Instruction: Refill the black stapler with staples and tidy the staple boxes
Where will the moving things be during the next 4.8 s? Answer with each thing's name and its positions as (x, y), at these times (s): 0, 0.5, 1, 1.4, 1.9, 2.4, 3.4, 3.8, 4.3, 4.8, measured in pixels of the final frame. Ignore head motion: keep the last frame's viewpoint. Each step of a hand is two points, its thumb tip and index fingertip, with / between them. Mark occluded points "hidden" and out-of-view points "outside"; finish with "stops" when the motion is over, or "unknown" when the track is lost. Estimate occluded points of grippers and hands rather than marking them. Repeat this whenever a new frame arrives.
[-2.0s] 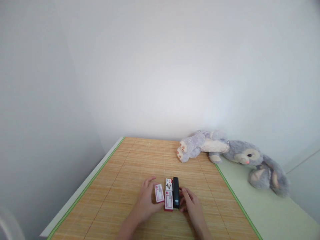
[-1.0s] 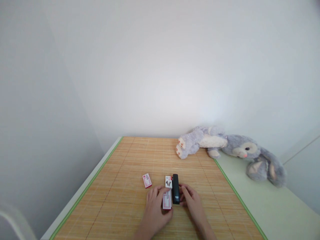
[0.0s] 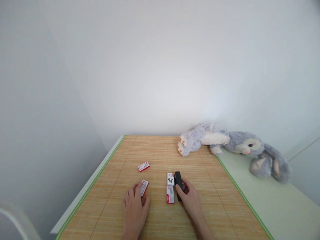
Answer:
black stapler: (179, 184) (184, 186) (182, 184) (167, 183) (177, 184) stops
grey, white and red staple box: (170, 194) (169, 192) (166, 196) (175, 214) (175, 214) (172, 206) (165, 202) (164, 202) (160, 204) (160, 205)
left hand: (146, 196)/(145, 184) (172, 193)/(168, 181) (168, 199)/(168, 193) (169, 205)/(166, 190) (169, 205)/(164, 189) (169, 214)/(170, 203) (166, 210)/(164, 191) (166, 209)/(164, 190) (160, 212)/(162, 199) (159, 211)/(161, 202)
right hand: (178, 186)/(179, 181) (182, 187)/(185, 180) (183, 188)/(181, 181) (167, 186)/(166, 181) (193, 181)/(193, 177) (178, 202)/(182, 214) (169, 190)/(167, 186) (165, 185)/(165, 185) (162, 197)/(160, 198) (164, 203)/(161, 205)

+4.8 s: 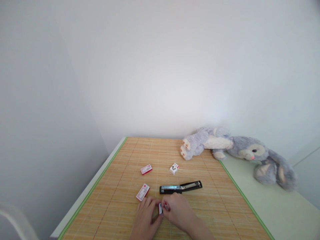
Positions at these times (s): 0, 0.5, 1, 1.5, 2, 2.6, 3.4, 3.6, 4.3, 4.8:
red and white staple box: (143, 192) (143, 192) (143, 192) (143, 192) (143, 192) (143, 192) (143, 192) (143, 190) (136, 180) (143, 178)
grey, white and red staple box: (162, 209) (163, 208) (171, 209) (171, 209) (171, 209) (171, 209) (169, 207) (151, 200) (138, 186) (145, 183)
left hand: (161, 215)/(163, 206) (162, 215)/(164, 206) (165, 215)/(167, 203) (167, 207)/(168, 192) (168, 200)/(167, 186) (164, 197)/(163, 181) (171, 212)/(168, 203) (154, 198)/(150, 195) (140, 185)/(138, 170) (148, 183)/(146, 174)
right hand: (167, 207)/(164, 209) (169, 209)/(166, 209) (180, 215)/(177, 212) (189, 196)/(186, 180) (196, 189)/(193, 183) (179, 188)/(176, 181) (181, 189)/(180, 184) stops

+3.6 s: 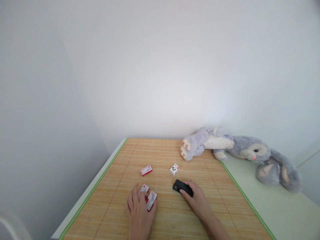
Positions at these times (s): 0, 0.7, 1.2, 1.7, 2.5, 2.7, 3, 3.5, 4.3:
black stapler: (183, 188) (183, 189) (184, 189) (184, 189) (182, 186) (169, 187) (158, 186) (139, 182) (140, 181)
red and white staple box: (146, 171) (146, 171) (148, 172) (167, 169) (153, 173) (151, 174) (148, 175) (131, 172) (130, 171)
red and white staple box: (143, 191) (136, 181) (143, 179) hidden hidden hidden hidden hidden hidden
grey, white and red staple box: (151, 201) (138, 187) (146, 184) (167, 180) (158, 187) (156, 187) (153, 188) (133, 183) (134, 183)
small white box with black picture: (174, 169) (174, 169) (174, 169) (174, 169) (159, 175) (156, 176) (153, 176) (136, 173) (135, 172)
left hand: (155, 199)/(150, 196) (140, 186)/(139, 170) (149, 184)/(146, 174) (170, 180)/(168, 166) (160, 185)/(159, 176) (157, 186)/(157, 177) (151, 188)/(153, 178) (131, 184)/(135, 175) (132, 184)/(135, 174)
right hand: (184, 190)/(182, 184) (184, 191)/(182, 185) (184, 191)/(183, 185) (184, 191)/(183, 185) (180, 190)/(181, 186) (169, 201)/(167, 190) (162, 202)/(158, 193) (138, 198)/(140, 186) (140, 196)/(141, 184)

